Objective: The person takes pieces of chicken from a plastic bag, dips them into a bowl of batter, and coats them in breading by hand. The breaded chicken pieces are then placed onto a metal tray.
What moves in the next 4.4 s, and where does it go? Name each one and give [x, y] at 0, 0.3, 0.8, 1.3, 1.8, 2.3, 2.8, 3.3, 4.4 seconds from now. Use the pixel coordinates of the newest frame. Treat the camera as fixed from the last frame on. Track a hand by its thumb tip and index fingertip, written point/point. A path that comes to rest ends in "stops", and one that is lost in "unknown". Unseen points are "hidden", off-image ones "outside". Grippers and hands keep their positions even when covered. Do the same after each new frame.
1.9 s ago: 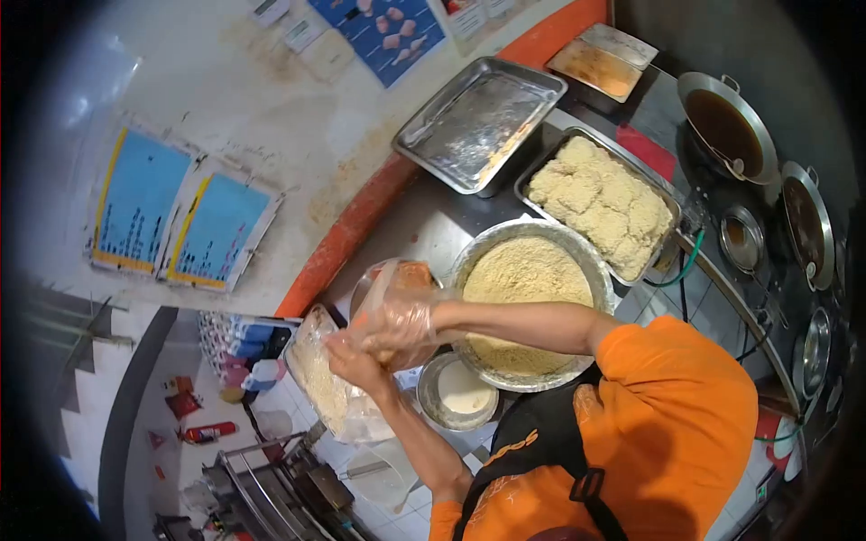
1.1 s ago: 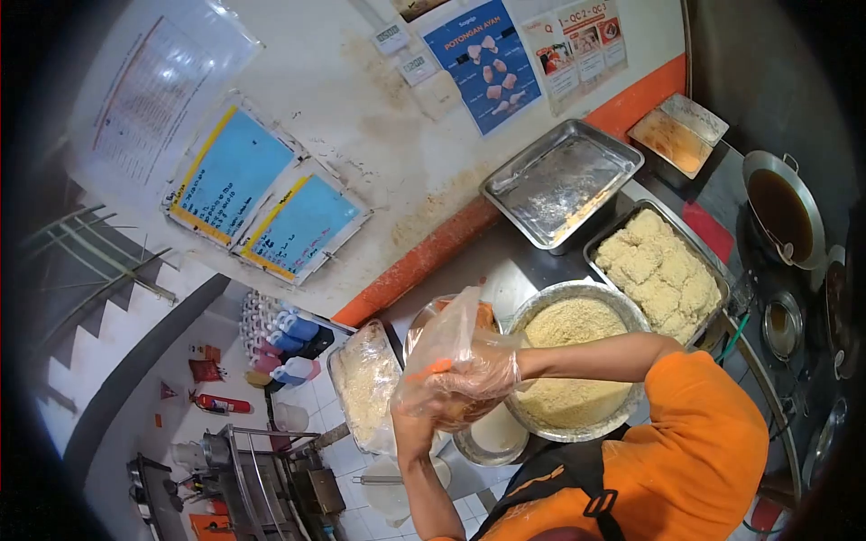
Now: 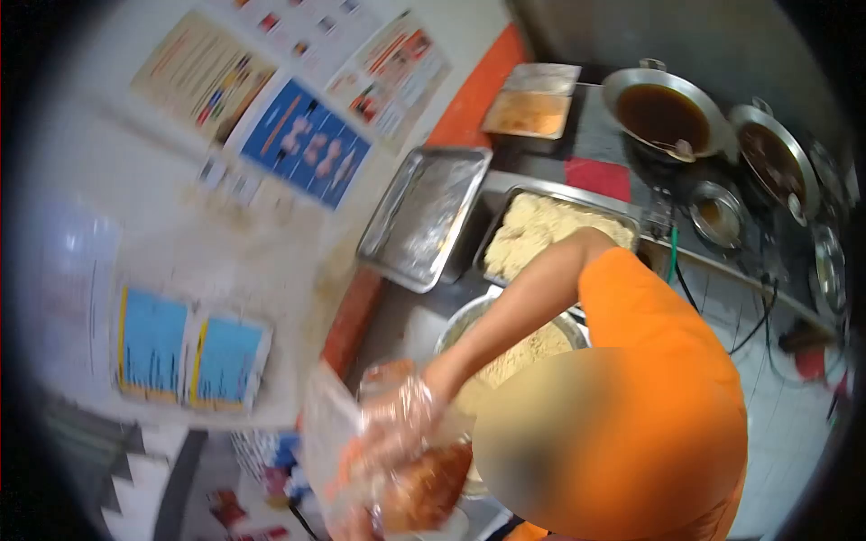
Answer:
clear plastic bag of marinated chicken: [402, 473] [327, 436] [399, 400] [396, 394] [391, 402] stops
chicken piece: hidden hidden hidden hidden hidden hidden [347, 421] [419, 459] [443, 474]
left hand: [355, 507]/[356, 490] [310, 427]/[330, 445] [390, 374]/[395, 367] [376, 388]/[378, 389] [388, 419]/[381, 418] [387, 409]/[385, 413] [355, 427]/[356, 428] [434, 457]/[422, 464] [442, 471]/[439, 470]
right hand: [376, 491]/[364, 486] [321, 375]/[333, 377] [392, 356]/[395, 352] [476, 318]/[476, 318] [484, 319]/[484, 320] [473, 341]/[470, 342] [463, 354]/[464, 350] [423, 449]/[413, 439] [483, 377]/[488, 377]

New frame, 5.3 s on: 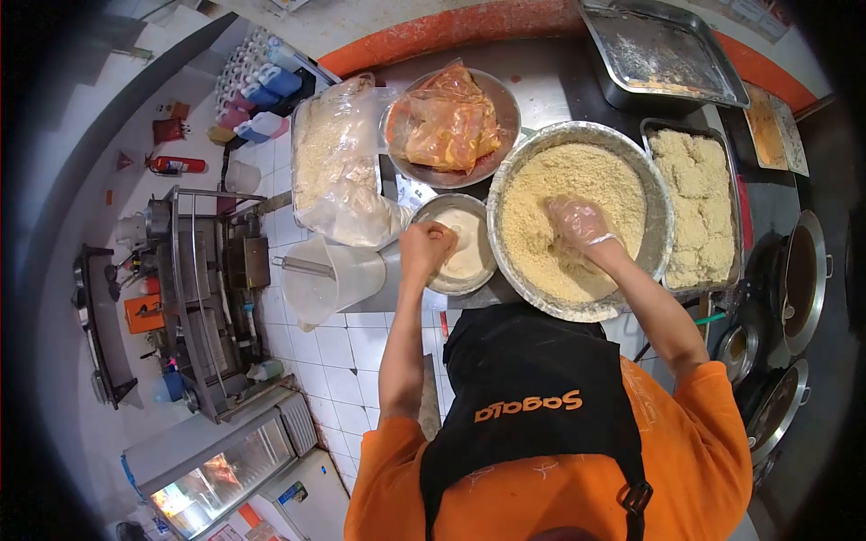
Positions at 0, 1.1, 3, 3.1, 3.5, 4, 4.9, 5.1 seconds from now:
chicken piece: [455, 241] [564, 207] hidden hidden hidden hidden [693, 201] [689, 209]
left hand: [448, 236]/[446, 234] [528, 214]/[515, 207] [430, 250]/[425, 248] [432, 246]/[427, 244] [432, 243]/[426, 241] [418, 193]/[416, 187] [414, 133]/[407, 127] [417, 147]/[412, 150]
right hand: [557, 238]/[554, 207] [594, 244]/[608, 226] [575, 268]/[593, 250] [577, 261]/[592, 244] [574, 245]/[579, 239] [586, 211]/[600, 194] [720, 193]/[709, 189] [712, 204]/[715, 209]

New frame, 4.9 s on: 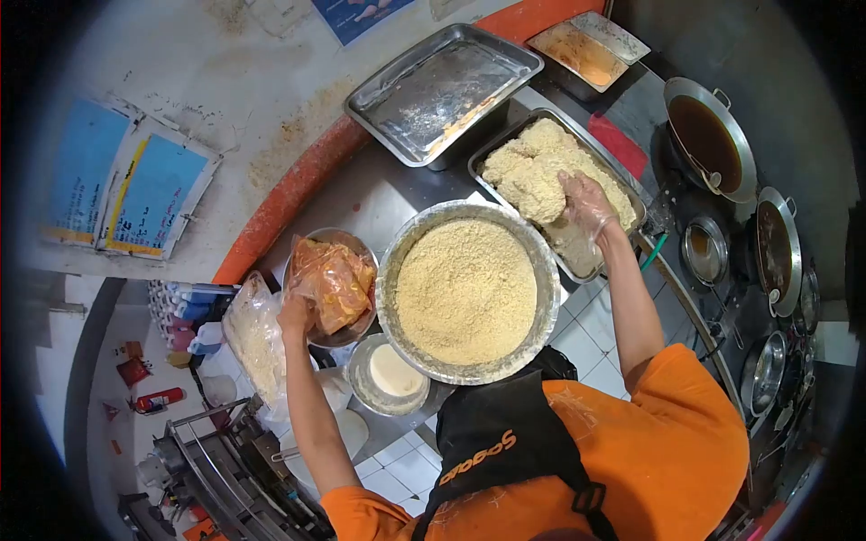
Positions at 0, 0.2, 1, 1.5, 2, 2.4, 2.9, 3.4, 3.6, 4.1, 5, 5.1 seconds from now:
chicken piece: hidden hidden hidden hidden hidden hidden [292, 308] [356, 356] [359, 365] [371, 360] [378, 372] [382, 371]
left hand: [310, 305]/[303, 303] [320, 314]/[319, 317] [330, 316]/[323, 319] [326, 318]/[324, 318] [343, 324]/[341, 326] [319, 313]/[308, 309] [280, 320]/[275, 311] [350, 357]/[350, 351] [351, 366]/[347, 358] [361, 380]/[350, 372] [358, 384]/[369, 383] [363, 385]/[370, 384]
right hand: [558, 174]/[555, 172] [565, 182]/[575, 179] [580, 194]/[584, 188] [573, 202]/[574, 195] [559, 208]/[559, 199] [546, 205]/[547, 195] [384, 284]/[375, 252] [359, 360]/[354, 348] [367, 355]/[354, 347] [380, 344]/[370, 337] [364, 352]/[367, 347] [366, 350]/[370, 345]

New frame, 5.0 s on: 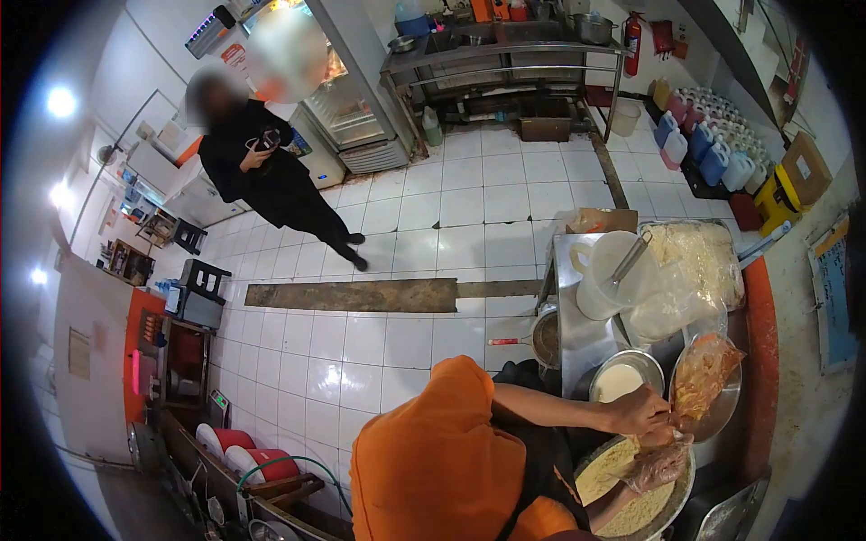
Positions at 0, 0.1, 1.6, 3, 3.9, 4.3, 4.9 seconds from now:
chicken piece: [659, 434] [657, 437] [648, 450] [656, 442] stops
left hand: [671, 423]/[658, 420] [667, 426]/[657, 420] [643, 455]/[661, 441] [647, 445]/[663, 433] [662, 442]/[668, 432] stops
right hand: [680, 441]/[674, 431] [679, 442]/[673, 434] [653, 469]/[647, 467] [655, 459]/[650, 457] stops

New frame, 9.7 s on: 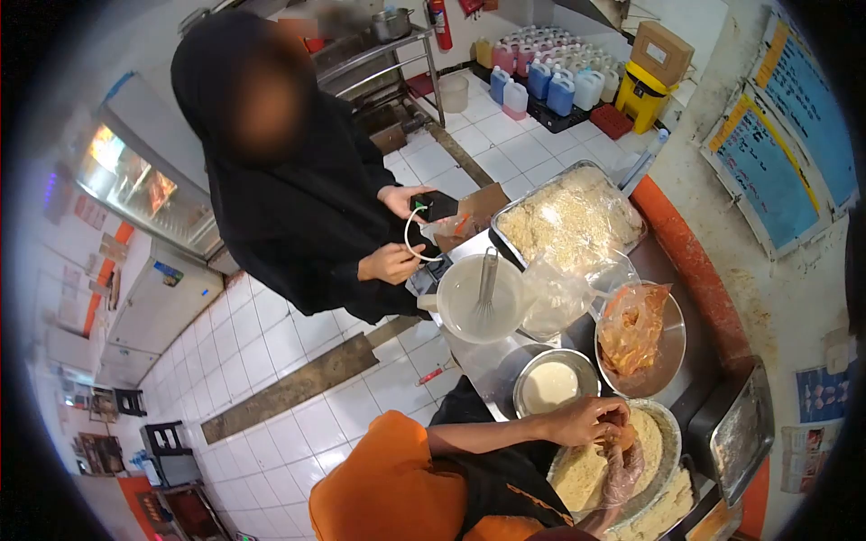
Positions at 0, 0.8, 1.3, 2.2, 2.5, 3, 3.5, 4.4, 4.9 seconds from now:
chicken piece: [618, 434] [629, 432] [623, 425] [623, 442] [611, 433] [580, 393] [554, 400] [561, 399] [631, 457]
left hand: [616, 434]/[622, 421] [615, 427]/[616, 414] [618, 425]/[617, 413] [608, 436]/[613, 419] [603, 425]/[608, 412] [575, 394]/[585, 387] [556, 399]/[557, 396] [566, 395]/[561, 387] [634, 452]/[630, 444]
right hand: [618, 442]/[622, 432] [625, 436]/[628, 428] [639, 436]/[628, 428] [640, 455]/[641, 442] [620, 452]/[622, 439] [637, 478]/[638, 466] [637, 474]/[638, 464] [588, 443]/[617, 424] [584, 484]/[597, 470]

